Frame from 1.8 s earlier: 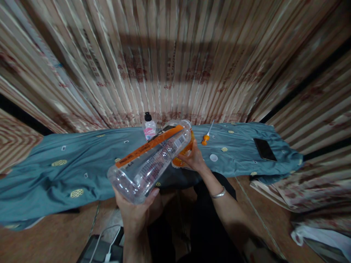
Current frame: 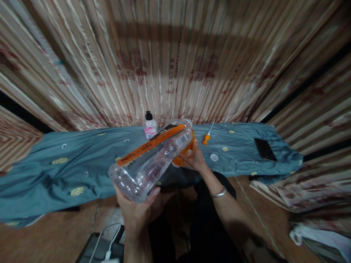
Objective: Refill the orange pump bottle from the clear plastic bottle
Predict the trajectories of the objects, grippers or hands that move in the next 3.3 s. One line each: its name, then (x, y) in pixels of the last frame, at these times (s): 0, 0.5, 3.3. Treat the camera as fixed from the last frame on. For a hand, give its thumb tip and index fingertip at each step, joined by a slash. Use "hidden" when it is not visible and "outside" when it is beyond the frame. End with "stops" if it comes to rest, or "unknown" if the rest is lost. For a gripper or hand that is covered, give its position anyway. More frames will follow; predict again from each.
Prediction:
left hand: (157, 186)/(124, 168) (159, 184)/(125, 167) (158, 186)/(117, 165)

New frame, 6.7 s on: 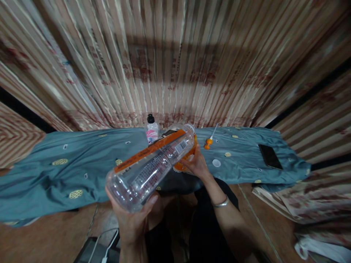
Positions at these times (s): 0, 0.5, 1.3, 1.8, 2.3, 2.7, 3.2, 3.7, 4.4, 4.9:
left hand: (157, 192)/(118, 170) (156, 193)/(118, 171) (157, 193)/(121, 169) (150, 195)/(121, 169) (149, 195)/(122, 169) (152, 197)/(120, 171) (151, 197)/(121, 169) (153, 197)/(122, 168) (155, 200)/(119, 170) (157, 201)/(119, 167)
right hand: (177, 157)/(188, 142) (177, 158)/(192, 138) (177, 156)/(196, 135) (178, 155)/(192, 135) (178, 156)/(191, 136) (177, 156)/(191, 136) (177, 155)/(193, 136) stops

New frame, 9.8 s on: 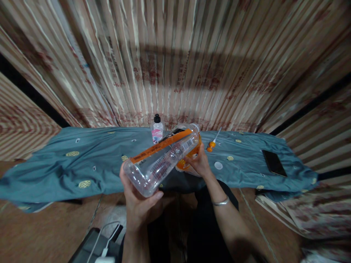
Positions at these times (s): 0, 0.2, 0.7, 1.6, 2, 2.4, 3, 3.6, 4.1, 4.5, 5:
left hand: (162, 191)/(129, 161) (163, 191)/(130, 161) (163, 192)/(129, 161) (163, 192)/(130, 161) (164, 192)/(130, 161) (164, 192)/(129, 161) (164, 191)/(125, 158) (163, 190)/(138, 167) stops

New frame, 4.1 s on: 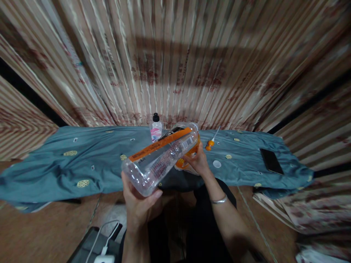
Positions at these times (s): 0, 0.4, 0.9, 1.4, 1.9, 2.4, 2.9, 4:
left hand: (163, 189)/(139, 166) (159, 187)/(136, 163) (158, 188)/(137, 165) (162, 194)/(138, 166) (159, 198)/(138, 167) (159, 198)/(138, 166) (157, 196)/(131, 163) (153, 193)/(129, 160)

